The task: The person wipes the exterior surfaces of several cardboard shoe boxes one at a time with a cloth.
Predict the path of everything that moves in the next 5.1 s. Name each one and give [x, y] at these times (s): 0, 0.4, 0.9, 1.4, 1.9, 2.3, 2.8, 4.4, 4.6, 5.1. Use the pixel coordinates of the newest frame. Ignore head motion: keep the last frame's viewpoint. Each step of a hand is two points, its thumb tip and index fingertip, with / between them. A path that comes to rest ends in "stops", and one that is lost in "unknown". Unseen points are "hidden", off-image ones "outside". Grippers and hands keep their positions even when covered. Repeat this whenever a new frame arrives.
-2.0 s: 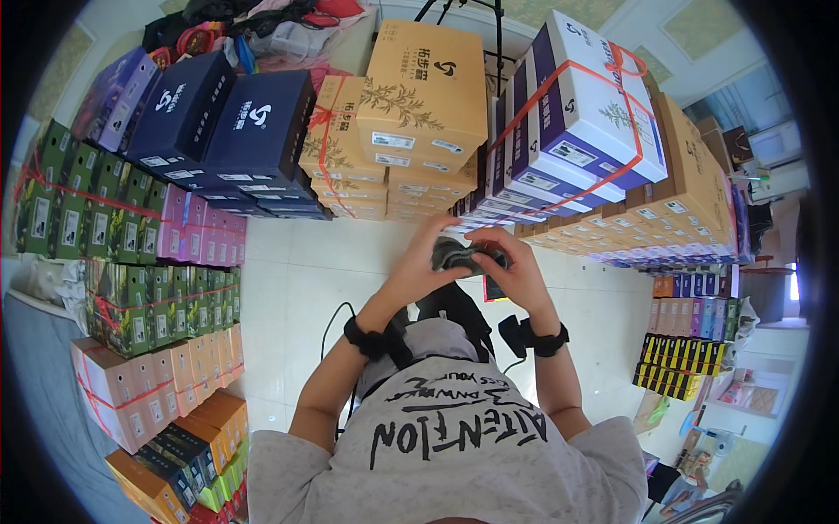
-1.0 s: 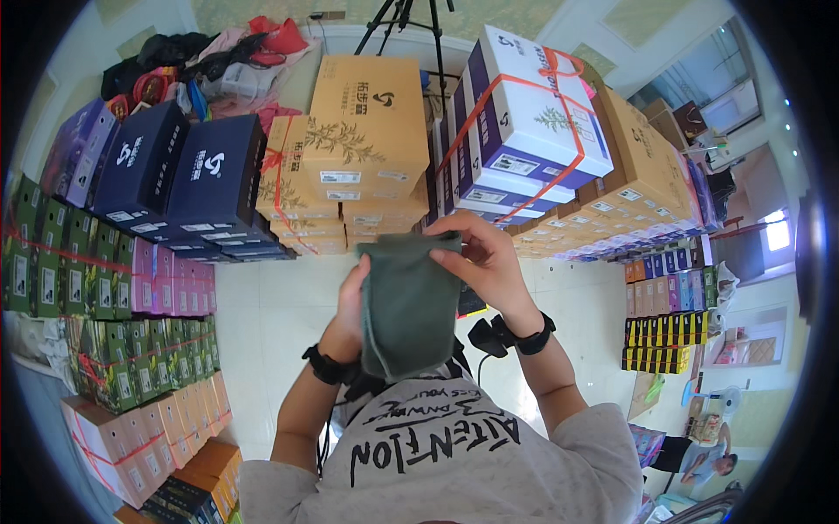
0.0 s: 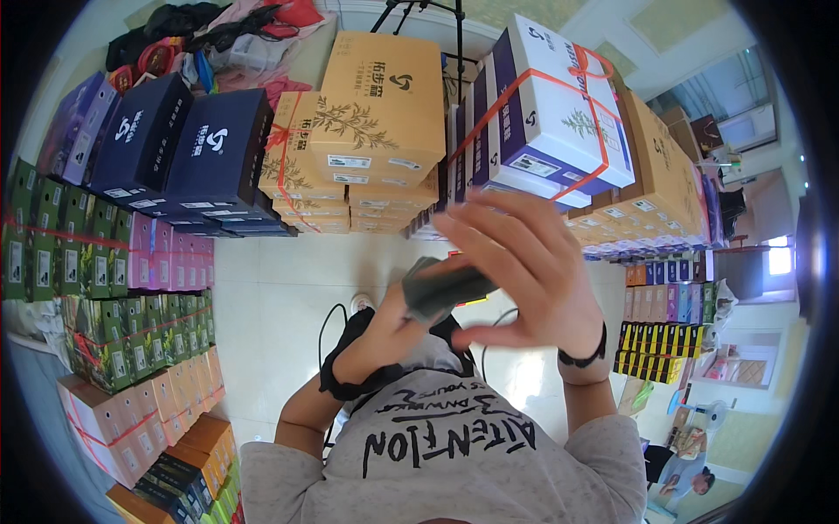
dark green cloth: [443, 286] [459, 295] [445, 215] [508, 128] [493, 48] [490, 141] [482, 125] [434, 226] [391, 227] [395, 220]
left hand: [446, 306]/[462, 258] [469, 308]/[478, 243] [432, 203]/[454, 201] [514, 129]/[517, 128] [496, 41]/[517, 56] [490, 146]/[494, 149] [487, 129]/[489, 138] [438, 231]/[438, 223] [385, 223]/[387, 212] [375, 196]/[373, 175]
right hand: [452, 330]/[453, 217] [472, 282]/[479, 263] [585, 106]/[583, 87] [558, 115]/[556, 95] [555, 114]/[556, 92] [556, 117]/[557, 95] [567, 119]/[568, 100] [570, 122]/[571, 104] [460, 198]/[467, 163] [425, 210]/[398, 218]

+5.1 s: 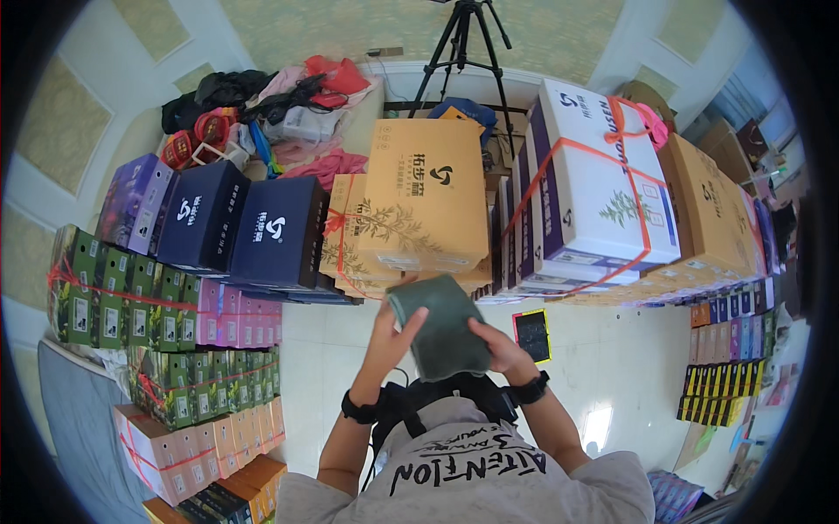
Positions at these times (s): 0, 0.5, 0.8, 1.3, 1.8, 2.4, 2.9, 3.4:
dark green cloth: [442, 326] [494, 210] [466, 215] [413, 225] [334, 234] [272, 226] [240, 245] [255, 209]
tan cardboard shoe box: [425, 191] [429, 186] [425, 187] [324, 181] [268, 224] [258, 223] stops
left hand: [422, 308]/[420, 287] [370, 241]/[362, 240] [379, 242]/[386, 240] [277, 254]/[286, 236] [247, 284]/[258, 278] [246, 282]/[255, 271] [251, 286]/[259, 274] [249, 282]/[244, 268]
right hand: [472, 314]/[448, 319] [488, 228]/[489, 215] [494, 213]/[481, 220] [389, 232]/[401, 227] [316, 243]/[328, 237] [277, 248]/[290, 228] [243, 262]/[240, 247] [258, 223]/[259, 204]

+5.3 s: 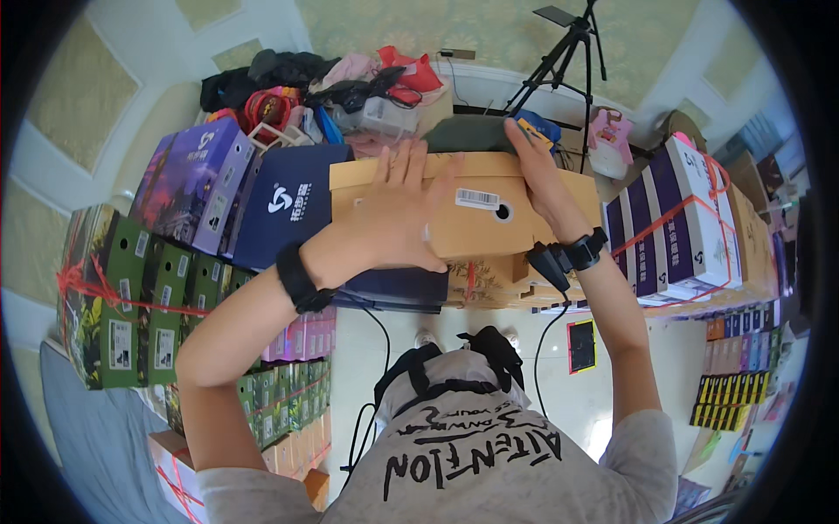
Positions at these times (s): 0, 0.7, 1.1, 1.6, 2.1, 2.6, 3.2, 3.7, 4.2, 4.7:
dark green cloth: [469, 135] [483, 203] [551, 200] [478, 184] [455, 204] [277, 264] [370, 177] [411, 188] [334, 194] [379, 247]
tan cardboard shoe box: [446, 207] [410, 225] [447, 207] [446, 196] [433, 196] [422, 197] [436, 200] [423, 198] [424, 196] [450, 208]
left hand: [432, 253]/[451, 155] [367, 285]/[399, 171] [414, 260]/[451, 157] [417, 234]/[453, 159] [391, 240]/[388, 219] [230, 245]/[245, 245] [411, 223]/[398, 189] [452, 241]/[464, 184] [336, 193]/[337, 170] [371, 227]/[374, 215]
right hand: [509, 118]/[491, 130] [480, 234]/[484, 217] [569, 206]/[540, 196] [439, 236]/[436, 197] [529, 150]/[512, 133] [492, 171]/[492, 142] [497, 173]/[496, 148] [503, 168]/[495, 147] [507, 163]/[499, 147] [553, 174]/[540, 155]

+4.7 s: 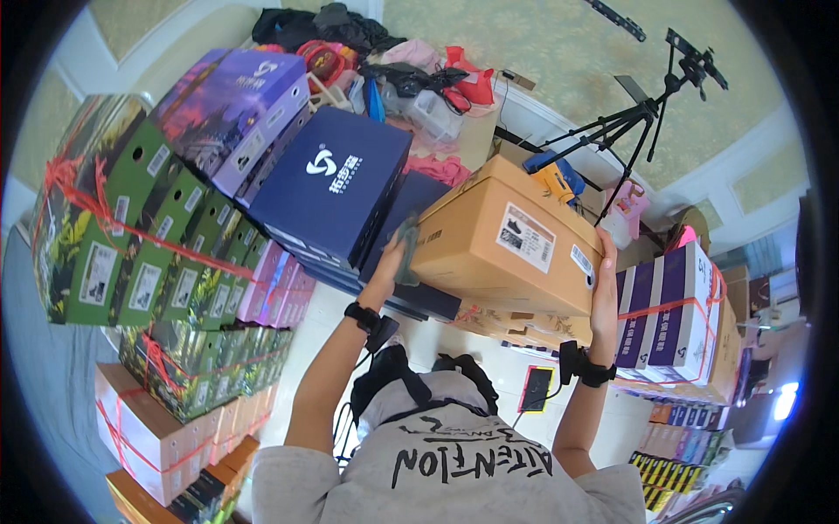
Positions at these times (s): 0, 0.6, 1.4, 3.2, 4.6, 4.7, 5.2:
dark green cloth: [408, 252] [431, 248] [518, 232] [538, 321] [514, 304] [528, 296] [564, 284]
tan cardboard shoe box: [505, 246] [518, 251] [504, 243] [501, 248] [482, 237] [497, 249] [503, 274]
left hand: [408, 229]/[413, 218] [425, 244]/[427, 223] [530, 262]/[531, 218] [493, 200]/[472, 152] [458, 166]/[452, 144] [459, 176]/[453, 151] [431, 209]/[423, 175]
right hand: [610, 255]/[600, 231] [615, 260]/[604, 235] [598, 236]/[592, 215] [562, 303]/[550, 296] [524, 300]/[526, 272] [537, 292]/[544, 262] [556, 306]/[569, 258]

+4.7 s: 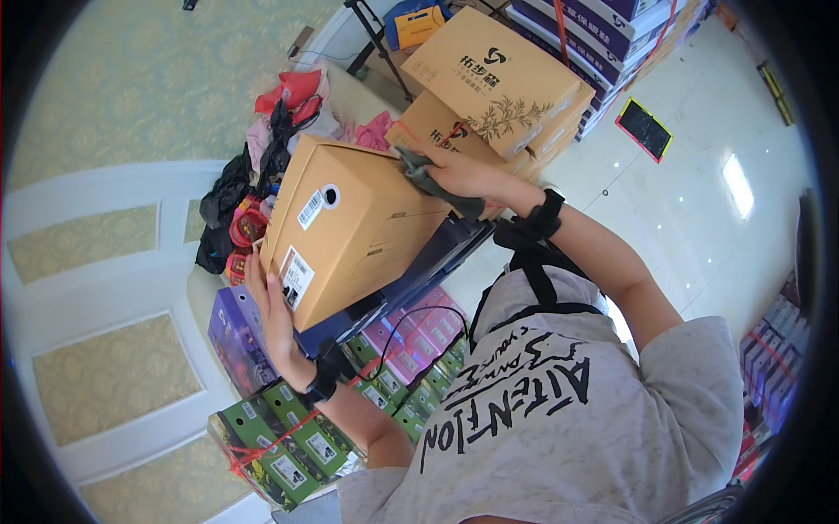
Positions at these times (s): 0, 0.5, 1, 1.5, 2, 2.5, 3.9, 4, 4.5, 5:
dark green cloth: [434, 179] [393, 170] [390, 164] [370, 152] [366, 151] [372, 152] [387, 118] [412, 110] [463, 113] [466, 130]
tan cardboard shoe box: [349, 225] [347, 256] [335, 224] [332, 218] [332, 214] [332, 215] [330, 209] stops
left hand: [264, 271]/[257, 253] [275, 311]/[262, 296] [250, 279]/[255, 262] [242, 265]/[252, 248] [239, 259]/[249, 241] [243, 263]/[252, 246] [236, 249]/[248, 234] stops
right hand: [431, 168]/[403, 146] [423, 182]/[358, 161] [345, 148]/[301, 137] [327, 139]/[294, 132] [327, 140]/[291, 134] [334, 141]/[292, 134] [406, 85]/[382, 92] [442, 74]/[402, 84] [508, 85]/[467, 86] [485, 122]/[469, 109]

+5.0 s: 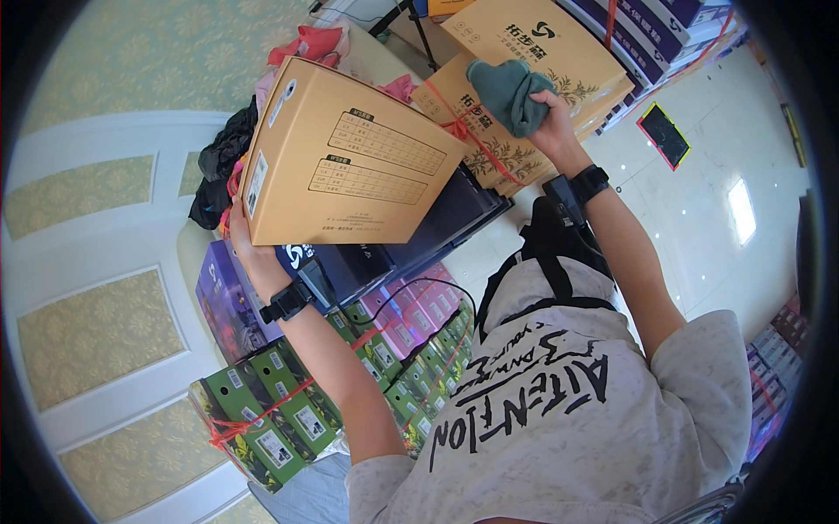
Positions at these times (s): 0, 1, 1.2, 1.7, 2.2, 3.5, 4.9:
dark green cloth: [510, 94] [533, 93] [533, 95] [486, 100] [348, 95] [425, 113] [487, 170]
right hand: [532, 89]/[514, 75] [564, 84]/[534, 77] [562, 83]/[532, 76] [504, 63]/[467, 63] [310, 57]/[315, 65] [388, 88]/[387, 105] [464, 131]/[457, 137]

